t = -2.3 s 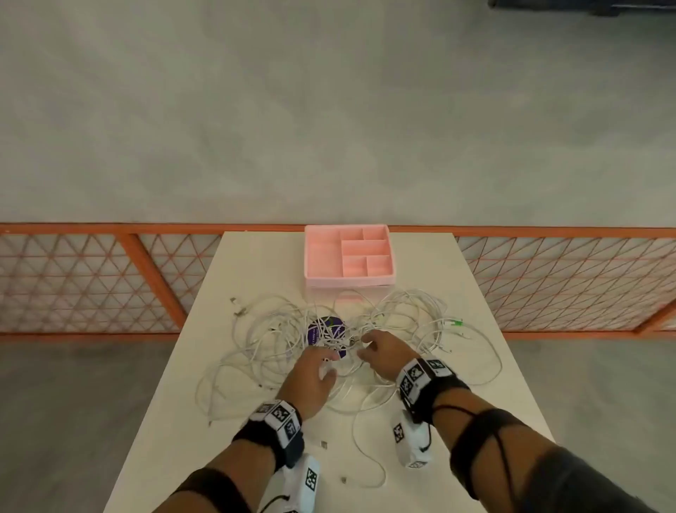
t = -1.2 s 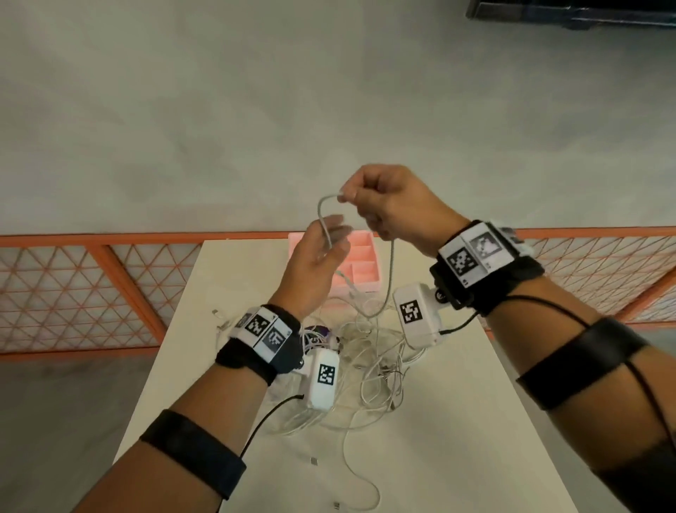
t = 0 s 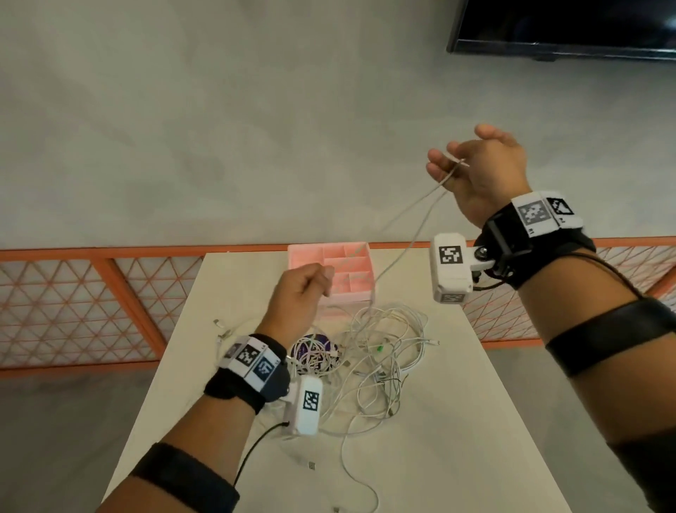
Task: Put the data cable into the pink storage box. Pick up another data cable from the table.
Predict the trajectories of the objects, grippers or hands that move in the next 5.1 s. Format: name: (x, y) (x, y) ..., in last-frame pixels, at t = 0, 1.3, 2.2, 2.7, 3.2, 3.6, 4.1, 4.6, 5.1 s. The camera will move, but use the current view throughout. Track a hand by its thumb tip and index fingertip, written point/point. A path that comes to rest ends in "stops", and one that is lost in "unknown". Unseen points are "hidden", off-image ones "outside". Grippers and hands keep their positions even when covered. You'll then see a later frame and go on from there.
white data cable: (435, 196) (325, 307) (416, 302) (346, 318) (312, 321) (333, 342) (409, 373) (274, 361) (268, 361)
left hand: (328, 269)/(328, 296) (330, 265)/(333, 279) (311, 321)/(308, 348) (331, 322)/(336, 337) (297, 302)/(298, 304) (256, 287)/(266, 300) (277, 351)/(289, 368) (273, 354)/(284, 364) (272, 359)/(282, 370)
right hand: (461, 158)/(476, 131) (443, 248)/(447, 209) (521, 247)/(510, 238) (376, 302)/(390, 301) (328, 321)/(324, 333) (398, 349)/(398, 360) (553, 337)/(532, 336) (412, 356)/(397, 359) (314, 380)/(311, 373)

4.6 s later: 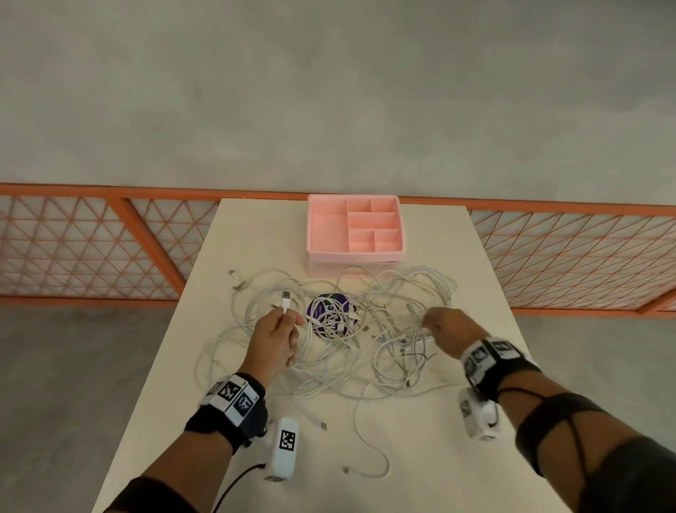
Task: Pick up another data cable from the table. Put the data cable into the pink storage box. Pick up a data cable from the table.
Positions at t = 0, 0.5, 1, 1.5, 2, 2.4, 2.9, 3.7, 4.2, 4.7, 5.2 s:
white data cable: (289, 323) (283, 323) (300, 297) (312, 280) (299, 273) (273, 262) (332, 249) (347, 263) (340, 292) (332, 248) (290, 280)
white data cable: hidden hidden (347, 257) (344, 260) (326, 318) (341, 308) (368, 209) (380, 261) (415, 161) (388, 248) (488, 272)
left hand: (288, 315)/(300, 327) (287, 321)/(297, 333) (304, 297)/(317, 309) (314, 258)/(340, 263) (295, 264)/(313, 267) (283, 256)/(276, 265) (351, 242)/(361, 250) (367, 264)/(370, 273) (356, 295)/(357, 298) (351, 243)/(349, 260) (302, 264)/(301, 293)
right hand: (439, 327)/(421, 328) (330, 342)/(328, 333) (361, 265)/(364, 272) (346, 245)/(341, 254) (335, 336)/(339, 344) (414, 317)/(399, 314) (388, 207)/(369, 198) (376, 263)/(384, 267) (457, 113)/(445, 130) (413, 243)/(419, 195) (553, 244)/(540, 237)

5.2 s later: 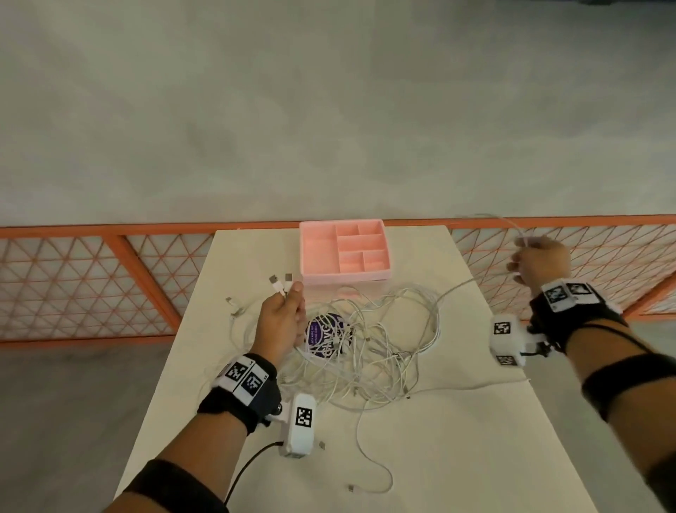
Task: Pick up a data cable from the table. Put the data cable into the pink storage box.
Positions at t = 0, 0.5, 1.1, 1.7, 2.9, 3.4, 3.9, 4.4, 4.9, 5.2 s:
white data cable: (287, 298) (329, 313) (345, 325) (398, 371) (295, 385) (279, 346) (312, 268) (307, 292) (317, 303) (313, 297)
white data cable: (465, 280) (335, 319) (356, 330) (409, 369) hidden hidden hidden hidden hidden hidden
white data cable: hidden hidden hidden hidden hidden (338, 292) (334, 241) (343, 258) (349, 233) (373, 258)
left hand: (298, 283)/(298, 310) (318, 261)/(325, 290) (257, 277)/(274, 279) (304, 325)/(311, 347) (287, 337)/(298, 346) (277, 317)/(289, 321) (319, 266)/(333, 270) (314, 275)/(327, 279) (321, 303)/(334, 312) (318, 300)/(329, 310)
right hand: (519, 252)/(508, 248) (343, 318)/(341, 324) (415, 348)/(420, 362) (489, 355)/(498, 375) (339, 335)/(342, 335) (341, 304)/(344, 306) (336, 229)/(346, 231) (321, 307)/(321, 307) (341, 247)/(338, 254) (367, 245)/(364, 249)

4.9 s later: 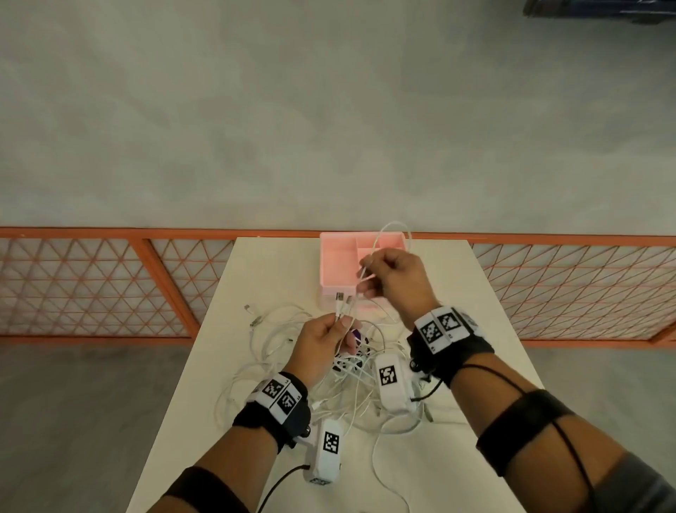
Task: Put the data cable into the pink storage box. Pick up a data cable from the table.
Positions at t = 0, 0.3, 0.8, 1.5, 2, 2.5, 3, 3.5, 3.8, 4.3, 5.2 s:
white data cable: (340, 317) (336, 311) (331, 323) (338, 305) (330, 341) (321, 333) (333, 326) (330, 350) (326, 312) (334, 314) (317, 355)
white data cable: (375, 249) (399, 274) (392, 250) (360, 297) (395, 243) (429, 261) (364, 284) (397, 235) (403, 258) (361, 289) (428, 222)
left hand: (344, 318)/(357, 327) (340, 314)/(352, 325) (333, 325)/(344, 333) (344, 309)/(355, 318) (335, 343)/(341, 358) (326, 331)/(334, 336) (338, 330)/(347, 336) (335, 351)/(340, 366) (333, 316)/(342, 325) (340, 318)/(350, 329) (320, 358)/(329, 367)
right hand: (367, 262)/(364, 270) (393, 261)/(390, 265) (401, 237)/(403, 242) (349, 292)/(356, 304) (411, 214)/(408, 221) (440, 242)/(437, 244) (352, 300)/(348, 300) (419, 203)/(409, 205) (386, 260)/(392, 248) (351, 299)/(351, 310) (475, 191)/(466, 190)

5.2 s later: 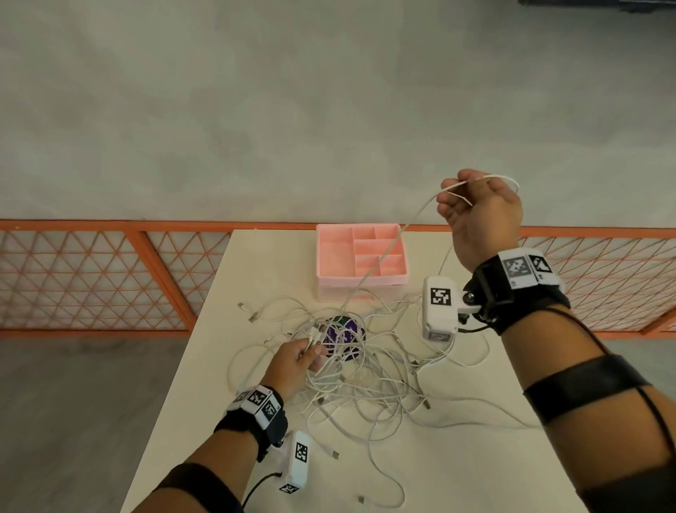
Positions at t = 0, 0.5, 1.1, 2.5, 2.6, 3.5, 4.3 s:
white data cable: (314, 344) (334, 301) (365, 353) (318, 333) (320, 334) (332, 347) (338, 347)
white data cable: (423, 212) (377, 309) (387, 297) (445, 329) (446, 323) hidden hidden
left hand: (316, 347)/(325, 355) (338, 301)/(351, 305) (371, 355)/(377, 371) (288, 295)/(307, 293) (295, 293)/(313, 292) (286, 300)/(297, 298) (306, 295)/(324, 294)
right hand: (469, 179)/(459, 178) (372, 319)/(370, 326) (406, 283)/(389, 278) (538, 338)/(535, 346) (547, 331)/(542, 336) (388, 379)/(387, 393) (474, 384)/(470, 390)

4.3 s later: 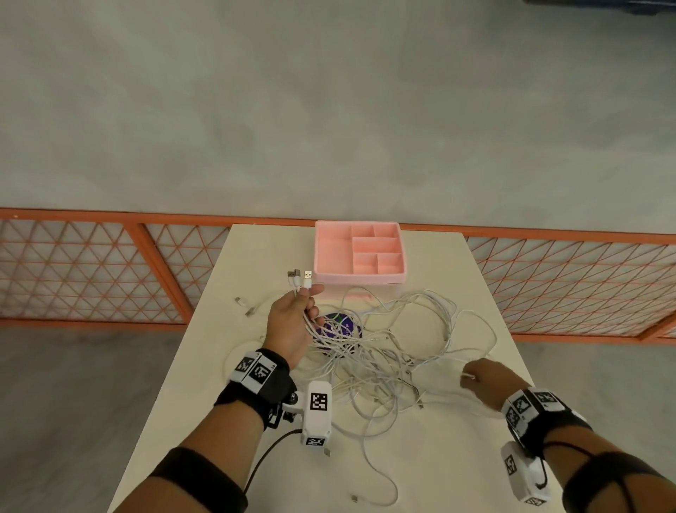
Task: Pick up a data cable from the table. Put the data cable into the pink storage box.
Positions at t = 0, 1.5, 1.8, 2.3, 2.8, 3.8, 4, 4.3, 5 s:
white data cable: (333, 344) (337, 318) (331, 306) (349, 319) (351, 325) (349, 337) (353, 330) stops
left hand: (302, 291)/(320, 290) (320, 270)/(331, 279) (315, 264)/(327, 271) (326, 272)/(337, 277) (303, 265)/(313, 270) (316, 277)/(327, 285) (310, 272)/(322, 279) (300, 273)/(313, 279) (299, 269)/(311, 275)
right hand: (468, 383)/(464, 390) (390, 317)/(385, 328) (340, 324)/(349, 337) (352, 348)/(368, 346) (364, 360)/(378, 349) (370, 355)/(364, 352) (376, 353)/(378, 350) (368, 367)/(368, 363) (385, 349)/(389, 350)

